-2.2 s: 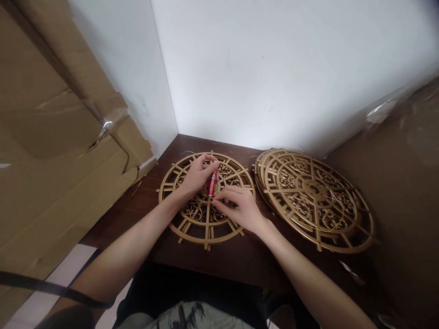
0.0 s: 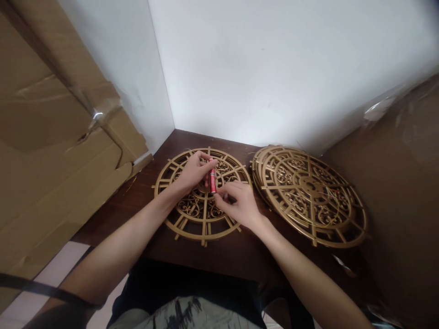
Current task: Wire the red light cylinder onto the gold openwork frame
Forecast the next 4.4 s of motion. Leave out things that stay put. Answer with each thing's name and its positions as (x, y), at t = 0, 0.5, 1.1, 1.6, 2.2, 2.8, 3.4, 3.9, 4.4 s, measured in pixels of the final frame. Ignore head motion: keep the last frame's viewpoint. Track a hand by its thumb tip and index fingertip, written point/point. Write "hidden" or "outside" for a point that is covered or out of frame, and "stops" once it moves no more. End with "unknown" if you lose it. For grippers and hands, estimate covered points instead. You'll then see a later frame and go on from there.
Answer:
red light cylinder: (213, 180) (215, 195) (214, 194) (205, 191) (205, 191) (205, 192) (204, 192) (207, 185) (211, 182)
left hand: (219, 161)/(212, 161) (231, 178)/(228, 175) (230, 178)/(227, 175) (230, 175)/(230, 173) (231, 178)/(230, 175) (231, 177)/(230, 175) (230, 175)/(228, 174) (225, 166)/(220, 166) (221, 162)/(214, 163)
right hand: (217, 195)/(217, 200) (234, 173)/(228, 173) (232, 174)/(227, 176) (232, 175)/(228, 179) (232, 175)/(228, 180) (232, 175)/(228, 180) (232, 175)/(228, 177) (219, 187)/(214, 187) (207, 205)/(209, 208)

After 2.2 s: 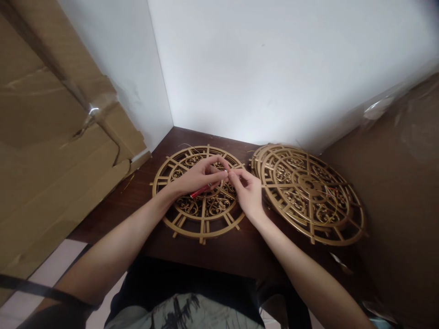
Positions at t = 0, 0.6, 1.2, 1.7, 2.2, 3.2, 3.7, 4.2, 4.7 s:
red light cylinder: (204, 189) (203, 190) (202, 190) (206, 183) (209, 180) (209, 184) (209, 184) (206, 189) (206, 191)
left hand: (230, 175)/(229, 173) (230, 175)/(229, 173) (229, 173)/(226, 172) (224, 164)/(218, 164) (219, 160)/(213, 161) (220, 162)/(212, 162) (219, 161)/(212, 162) (228, 172)/(223, 170) (230, 175)/(225, 172)
right hand: (231, 173)/(226, 178) (231, 173)/(226, 178) (231, 173)/(226, 175) (218, 185)/(213, 185) (205, 203)/(207, 206) (205, 200)/(211, 205) (206, 199)/(211, 203) (228, 174)/(226, 176) (229, 173)/(226, 173)

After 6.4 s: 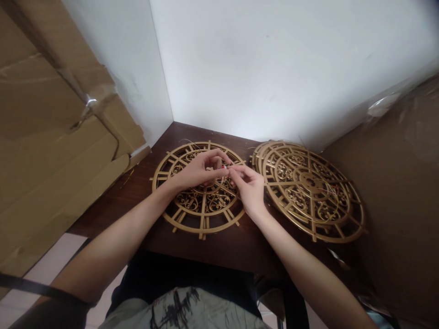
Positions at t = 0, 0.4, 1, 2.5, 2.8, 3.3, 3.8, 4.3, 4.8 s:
red light cylinder: hidden hidden hidden (207, 180) (207, 177) (210, 190) (207, 191) (207, 179) (200, 182)
left hand: (230, 172)/(230, 166) (231, 174)/(229, 167) (231, 173)/(229, 167) (221, 156)/(215, 159) (219, 153)/(211, 156) (230, 169)/(222, 169) (231, 171)/(225, 170) (227, 159)/(221, 161) (223, 168)/(225, 168)
right hand: (230, 170)/(228, 170) (230, 171)/(228, 169) (230, 171)/(228, 170) (218, 183)/(212, 181) (210, 196)/(207, 197) (230, 171)/(229, 172) stops

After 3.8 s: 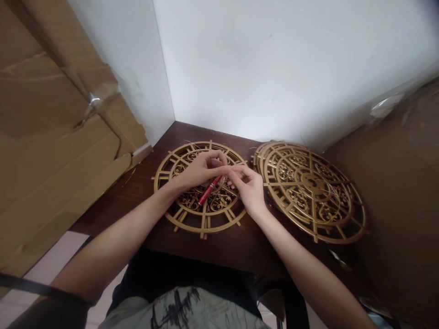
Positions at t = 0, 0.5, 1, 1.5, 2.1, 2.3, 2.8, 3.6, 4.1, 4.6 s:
red light cylinder: (209, 190) (209, 178) (202, 181) hidden hidden hidden hidden (203, 184) (206, 179) (207, 178)
left hand: (233, 171)/(226, 170) (229, 159)/(223, 161) (225, 168)/(227, 168) (227, 170)/(228, 166) (227, 173)/(229, 166) (228, 173)/(227, 168) (227, 173)/(226, 168) (225, 167)/(222, 165) (217, 155)/(212, 157) (217, 155)/(210, 157)
right hand: (228, 172)/(227, 171) (229, 170)/(229, 170) (230, 169)/(229, 170) (228, 170)/(227, 171) (228, 170)/(227, 172) (228, 171)/(227, 172) (228, 171)/(227, 172) (230, 169)/(229, 168) (209, 199)/(205, 199) (209, 197)/(210, 200)

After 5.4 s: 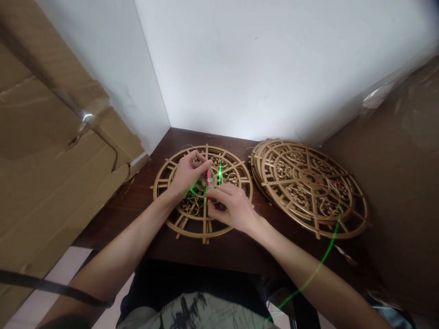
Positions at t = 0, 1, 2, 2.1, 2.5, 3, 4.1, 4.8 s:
red light cylinder: (209, 182) (209, 184) (210, 184) (210, 183) (204, 181) (195, 178) (189, 173) (191, 173)
left hand: (218, 163)/(205, 164) (218, 164)/(207, 166) (218, 164)/(207, 167) (217, 163)/(207, 166) (210, 158)/(204, 161) (207, 153)/(202, 154) (194, 147)/(195, 149) (196, 148)/(197, 151)
right hand: (213, 201)/(205, 200) (212, 203)/(205, 202) (212, 203)/(204, 200) (212, 201)/(204, 200) (215, 197)/(206, 193) (227, 188)/(219, 187) (203, 206)/(197, 187) (205, 208)/(197, 192)

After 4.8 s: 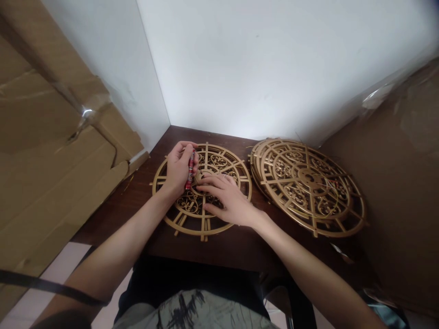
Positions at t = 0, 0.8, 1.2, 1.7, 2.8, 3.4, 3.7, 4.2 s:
red light cylinder: (191, 171) (188, 170) (187, 171) hidden (196, 165) (192, 164) (188, 161) (189, 161)
left hand: (196, 145)/(197, 149) (193, 144)/(193, 146) (195, 145)/(196, 148) (217, 174)/(220, 174) (209, 165)/(210, 166) (205, 165)/(205, 166) (198, 163)/(200, 163) (199, 165)/(199, 164)
right hand: (204, 206)/(196, 190) (215, 186)/(209, 187) (220, 182)/(218, 183) (219, 182)/(218, 182) (223, 181)/(214, 180) (222, 180)/(213, 176) (220, 182)/(212, 178) (214, 189)/(206, 190)

